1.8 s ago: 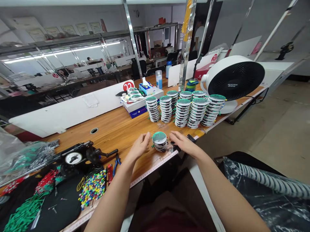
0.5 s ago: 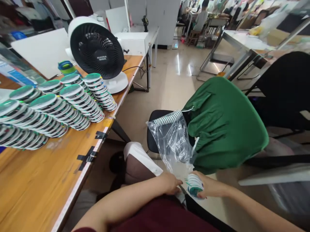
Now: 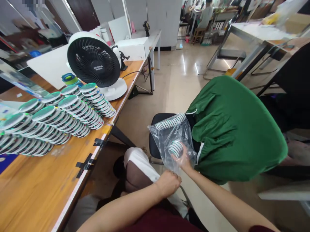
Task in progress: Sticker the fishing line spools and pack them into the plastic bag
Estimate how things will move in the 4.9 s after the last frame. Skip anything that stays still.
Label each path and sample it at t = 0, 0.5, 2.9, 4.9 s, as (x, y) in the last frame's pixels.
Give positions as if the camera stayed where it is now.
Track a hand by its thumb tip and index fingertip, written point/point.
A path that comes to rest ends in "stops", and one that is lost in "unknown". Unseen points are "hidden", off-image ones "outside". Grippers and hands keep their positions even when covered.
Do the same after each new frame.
short stack of green-labelled spools: (175, 149) (158, 136) (155, 128) (151, 126)
left hand: (179, 182)/(176, 182) (181, 187)/(175, 185) (161, 146)/(163, 157) (155, 148)/(155, 156)
right hand: (173, 155)/(180, 143) (158, 141)/(160, 131) (153, 132)/(158, 133) (171, 128)/(170, 126)

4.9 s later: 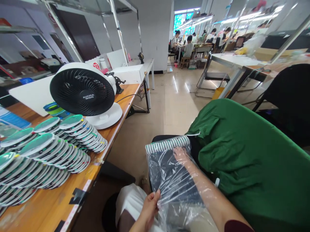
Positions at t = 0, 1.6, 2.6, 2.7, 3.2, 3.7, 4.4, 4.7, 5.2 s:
clear plastic bag: (174, 180) (172, 174) hidden hidden hidden hidden (175, 188) stops
left hand: (161, 190)/(161, 199) (163, 222)/(162, 222) unknown

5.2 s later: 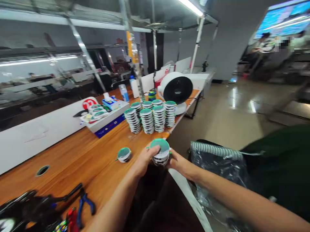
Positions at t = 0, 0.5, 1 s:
clear plastic bag: (220, 177) (220, 177) (226, 171)
tall stack of green-labelled spools: (160, 152) (208, 187) outside
left hand: (159, 146)/(165, 149) (218, 182)/(210, 181) (220, 206)/(218, 204)
right hand: (168, 161)/(159, 148) (222, 186)/(203, 182) outside/(245, 227)

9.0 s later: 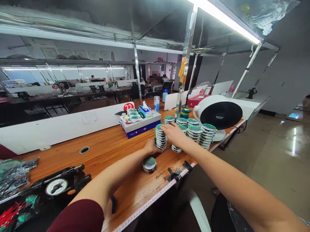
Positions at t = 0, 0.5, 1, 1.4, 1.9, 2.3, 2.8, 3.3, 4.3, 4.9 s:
clear plastic bag: hidden hidden (272, 219) (272, 219) (272, 219) (272, 219) (272, 219) (272, 219) (272, 219) outside
tall stack of green-labelled spools: (161, 137) (161, 137) (161, 140) (161, 140) (160, 134) (167, 140) (197, 187) outside outside outside
left hand: (163, 151)/(159, 139) (152, 135)/(151, 133) (172, 121)/(164, 126) (171, 125)/(165, 127) (162, 122)/(165, 120) (165, 125)/(165, 126) (191, 168)/(203, 179) outside outside outside
right hand: (166, 132)/(160, 129) (167, 132)/(159, 128) (172, 136)/(167, 131) (157, 146)/(168, 136) (158, 143)/(167, 132) (162, 153)/(175, 138) (201, 207)/(203, 185) outside outside outside

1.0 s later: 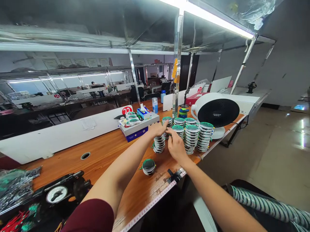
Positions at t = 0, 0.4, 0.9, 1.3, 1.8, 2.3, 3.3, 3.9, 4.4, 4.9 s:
clear plastic bag: (271, 213) (271, 213) (271, 213) (271, 213) (271, 213) (271, 213) (271, 213) outside outside outside
tall stack of green-labelled spools: (159, 142) (160, 142) (158, 136) (164, 142) (197, 189) outside outside outside outside outside
left hand: (169, 122)/(162, 127) (169, 127)/(163, 128) (159, 124)/(162, 121) (161, 127)/(162, 128) (189, 169)/(203, 180) outside outside outside outside outside/(297, 221)
right hand: (169, 138)/(164, 133) (156, 148)/(167, 137) (157, 145)/(166, 134) (160, 155)/(172, 140) (201, 209)/(203, 186) outside outside outside outside outside

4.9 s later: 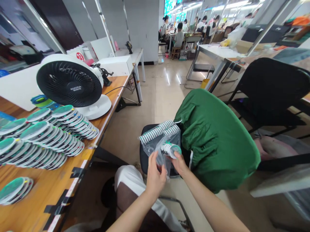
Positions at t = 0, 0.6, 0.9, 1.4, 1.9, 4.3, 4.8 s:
tall stack of green-labelled spools: (171, 150) (161, 149) (159, 149) (154, 148) (155, 143) (159, 140) (158, 139)
left hand: (162, 165)/(158, 151) (166, 179)/(175, 166) (165, 178)/(170, 163) (168, 182)/(171, 166) (164, 176)/(160, 172) (156, 146)/(156, 142) (160, 146)/(165, 144)
right hand: (174, 152)/(169, 146) (159, 153)/(161, 144) unknown

